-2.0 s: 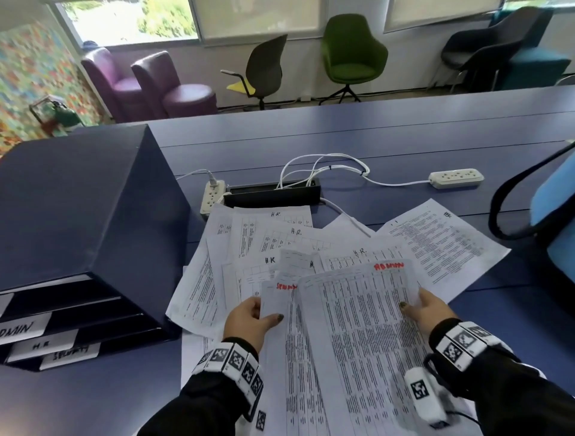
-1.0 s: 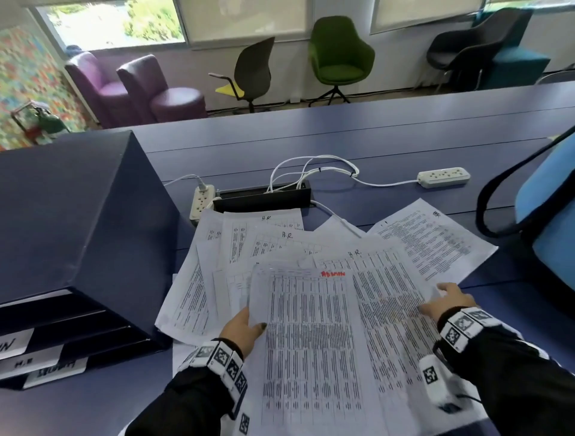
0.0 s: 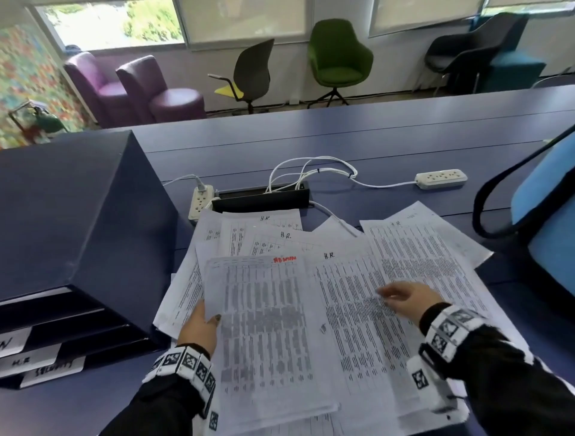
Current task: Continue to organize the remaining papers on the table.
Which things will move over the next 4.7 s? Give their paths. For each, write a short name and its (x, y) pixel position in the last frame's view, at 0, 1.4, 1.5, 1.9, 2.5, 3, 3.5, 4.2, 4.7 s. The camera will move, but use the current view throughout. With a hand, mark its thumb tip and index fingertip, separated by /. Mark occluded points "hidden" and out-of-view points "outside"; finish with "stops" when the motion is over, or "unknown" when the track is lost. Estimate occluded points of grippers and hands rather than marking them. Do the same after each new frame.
paper stack marked ADMIN in red: (265, 334) (253, 340) (253, 340) (250, 339) (249, 338) (259, 331) (310, 344) (316, 360) (316, 359)
bundle of printed H.R. papers: (359, 324) (360, 335) (369, 330) (367, 330) (407, 315) (416, 311) (402, 300) (400, 286) (400, 286)
paper stack marked IT Security: hidden hidden hidden hidden (331, 344) (331, 344) (299, 346) (252, 349) (255, 349)
left hand: (215, 315)/(206, 297) (203, 319)/(199, 305) (202, 319)/(198, 305) (198, 319)/(194, 308) (197, 321)/(194, 309) (209, 309)/(202, 296) (263, 319)/(258, 294) (244, 310)/(249, 302) (243, 321)/(240, 301)
right hand: (385, 306)/(375, 295) (400, 292)/(402, 292) (406, 287)/(408, 288) (394, 294)/(397, 282) (455, 276)/(453, 265) (458, 281)/(465, 270) (366, 285)/(378, 257) (355, 308)/(350, 303) (358, 312)/(351, 285)

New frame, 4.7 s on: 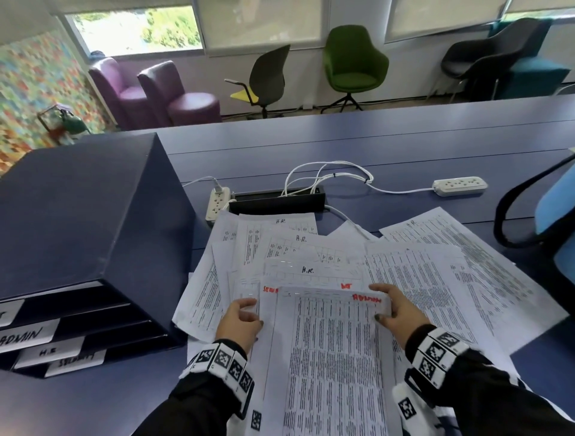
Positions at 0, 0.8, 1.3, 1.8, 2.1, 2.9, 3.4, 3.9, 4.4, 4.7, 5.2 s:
paper stack marked ADMIN in red: (331, 364) (328, 365) (335, 366) (339, 367) (333, 367) (332, 366) (335, 366) (342, 343) (332, 349) (335, 357) (338, 361)
paper stack marked IT Security: (271, 351) (315, 294) (338, 283) (346, 289) (329, 289) (325, 287) (351, 294) hidden hidden hidden (327, 289)
sheet marked ADMIN in black: hidden hidden (272, 302) (272, 302) (257, 312) (269, 264) (298, 247) (297, 253) hidden hidden hidden
gathered sheets marked H.R.: (313, 274) (313, 274) (320, 273) (327, 273) (331, 272) (323, 273) hidden hidden hidden (318, 277) (327, 273)
left hand: (259, 322)/(256, 303) (256, 321)/(261, 311) (275, 321)/(292, 307) (283, 336)/(302, 333) (271, 321)/(268, 304) (235, 229)/(242, 221) (244, 218)/(239, 201) (269, 273)/(267, 258) (267, 326)/(281, 288) (269, 322)/(284, 294) (266, 297)/(276, 297)
right hand: (375, 318)/(368, 291) (376, 322)/(377, 318) (380, 321)/(377, 301) (387, 322)/(384, 312) (383, 321)/(381, 311) (378, 316)/(378, 309) (377, 324)/(371, 308) (381, 283)/(382, 273) (377, 291)/(382, 288) (368, 310)/(370, 298) (378, 323)/(375, 300)

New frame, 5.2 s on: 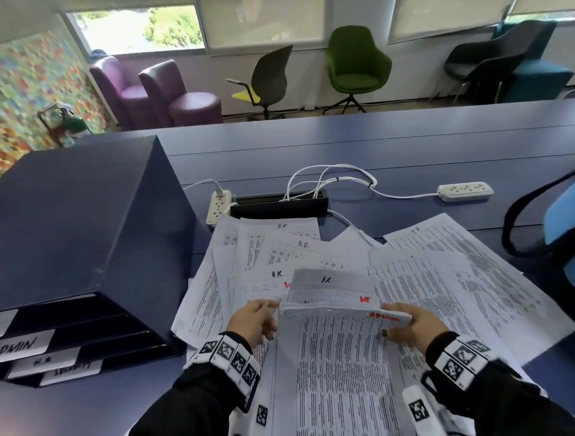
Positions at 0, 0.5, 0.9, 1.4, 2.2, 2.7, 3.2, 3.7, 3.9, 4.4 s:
paper stack marked ADMIN in red: (341, 373) (333, 379) (334, 382) (332, 382) (331, 374) (331, 375) (332, 374) (332, 370) stops
paper stack marked IT Security: (331, 298) (320, 313) (318, 317) (311, 317) (323, 310) (324, 315) (324, 314) (324, 304) stops
gathered sheets marked H.R.: (331, 281) (312, 291) (308, 293) (302, 293) (325, 299) (324, 303) (322, 301) (321, 289) (324, 294) (317, 288)
left hand: (268, 306)/(278, 306) (263, 328)/(247, 293) (258, 324)/(237, 291) (246, 312)/(243, 299) (253, 335)/(279, 316) (243, 324)/(237, 299) (254, 314)/(229, 292) (253, 334)/(280, 315) (258, 323)/(272, 321) (261, 314)/(257, 293)
right hand: (383, 335)/(380, 310) (379, 342)/(382, 331) (384, 347)/(390, 335) (385, 347)/(387, 336) (363, 328)/(367, 305) (379, 336)/(369, 319) (377, 334)/(368, 317) (371, 334)/(362, 305) (371, 331)/(363, 310) (367, 333)/(364, 314)

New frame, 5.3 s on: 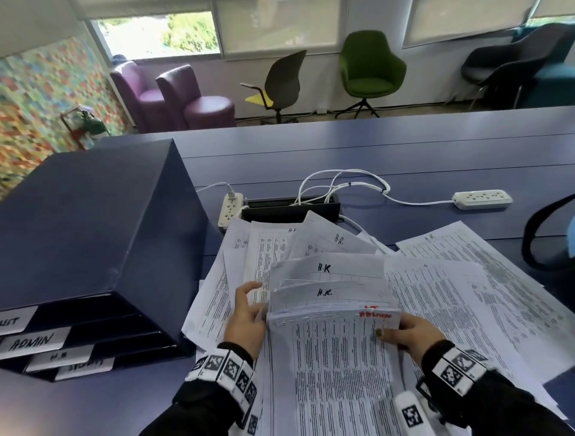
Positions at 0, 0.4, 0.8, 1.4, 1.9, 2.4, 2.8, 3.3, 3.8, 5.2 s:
paper stack marked ADMIN in red: (337, 376) (340, 370) (342, 382) (343, 391) (345, 393) (341, 389) (347, 388) (346, 396) (348, 405) (368, 392)
paper stack marked IT Security: (332, 307) (331, 313) (330, 320) (327, 330) (331, 334) (330, 328) hidden hidden hidden hidden
gathered sheets marked H.R.: (328, 289) (331, 281) (334, 287) (330, 302) (329, 307) (329, 301) (331, 282) (329, 287) (332, 295) hidden
printed table sheet marked H.R.: (271, 247) (271, 247) (271, 247) (271, 247) (298, 261) (308, 256) (329, 254) hidden hidden hidden
sheet marked IT Security in red: hidden hidden hidden hidden hidden hidden (243, 283) (248, 299) (249, 288) (314, 298)
left hand: (265, 308)/(266, 287) (262, 339)/(281, 301) (296, 352)/(291, 327) (244, 328)/(265, 321) (256, 322)/(239, 307) (254, 346)/(259, 320) (243, 371)/(264, 357) (232, 341)/(246, 330) (264, 327)/(268, 329) (302, 357)/(333, 323)
right hand: (375, 336)/(373, 321) (372, 323)/(375, 313) (376, 331)/(378, 322) (389, 356)/(384, 340) (397, 359)/(387, 343) (392, 352)/(384, 339) (386, 337)/(381, 322) (381, 334)/(378, 324) (387, 348)/(382, 336) (403, 341)/(402, 335)

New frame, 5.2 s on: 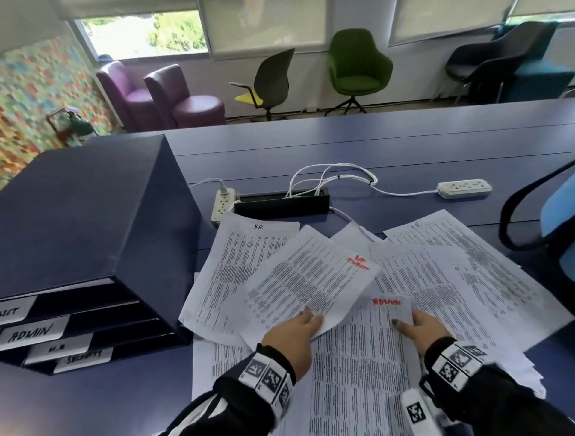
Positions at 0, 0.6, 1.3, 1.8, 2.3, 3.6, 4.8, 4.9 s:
paper stack marked ADMIN in red: (359, 370) (362, 377) (383, 330) (446, 224) (356, 347) (347, 351) (417, 327) (404, 322)
gathered sheets marked H.R.: hidden hidden hidden (386, 380) (282, 304) (317, 229) (399, 217) (390, 208)
sheet marked IT Security in red: (305, 283) (313, 318) (291, 335) (306, 334) (308, 264) (331, 256) (389, 235) (381, 230)
printed sheets marked H.R.: (232, 274) (232, 274) (232, 274) (232, 274) (232, 274) (232, 274) (286, 314) (291, 311)
left hand: (296, 338)/(325, 306) (283, 292)/(252, 260) (238, 312)/(241, 301) (263, 322)/(258, 319) (279, 331)/(271, 316) (279, 323)/(287, 292) (246, 319)/(224, 306) (249, 323)/(228, 308)
right hand: (391, 321)/(390, 315) (382, 316)/(387, 311) (410, 303)/(413, 288) (485, 219)/(493, 201) (388, 318)/(394, 306) (382, 328)/(381, 318) (441, 292)/(445, 286) (441, 285)/(436, 276)

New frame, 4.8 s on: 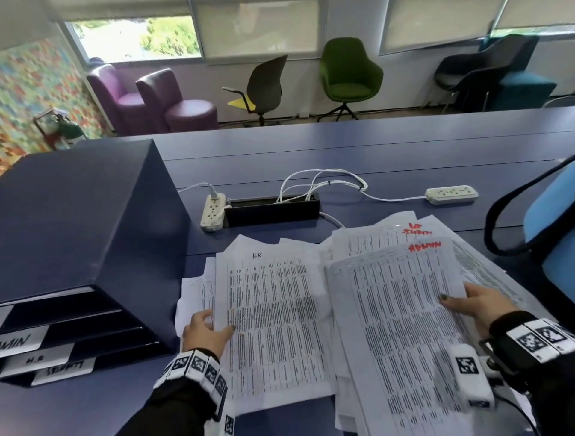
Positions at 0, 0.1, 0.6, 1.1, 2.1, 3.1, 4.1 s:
paper stack marked ADMIN in red: (404, 333) (392, 328) (377, 338) (401, 308) (398, 284) (385, 343) (374, 359)
gathered sheets marked H.R.: (386, 223) (378, 214) (306, 334) (400, 186) (368, 138) (315, 358) (311, 369)
sheet marked IT Security in red: (377, 241) (369, 236) (363, 246) (392, 206) (367, 177) (377, 252) (358, 274)
printed sheets marked H.R.: (272, 322) (278, 319) (258, 317) (257, 285) (282, 321) (295, 316) (294, 319)
sheet marked Admin in red: hidden hidden hidden hidden (208, 294) (208, 294) (237, 335)
left hand: (234, 326)/(212, 314) (237, 331)/(216, 315) (209, 323)/(220, 305) (198, 285)/(205, 268) (240, 323)/(231, 312) (285, 319)/(282, 314) (228, 349)/(180, 336)
right hand: (428, 298)/(432, 292) (427, 291)/(423, 281) (410, 306)/(412, 299) (430, 269)/(437, 267) (444, 246)/(426, 224) (416, 310)/(417, 302) (408, 331)/(414, 325)

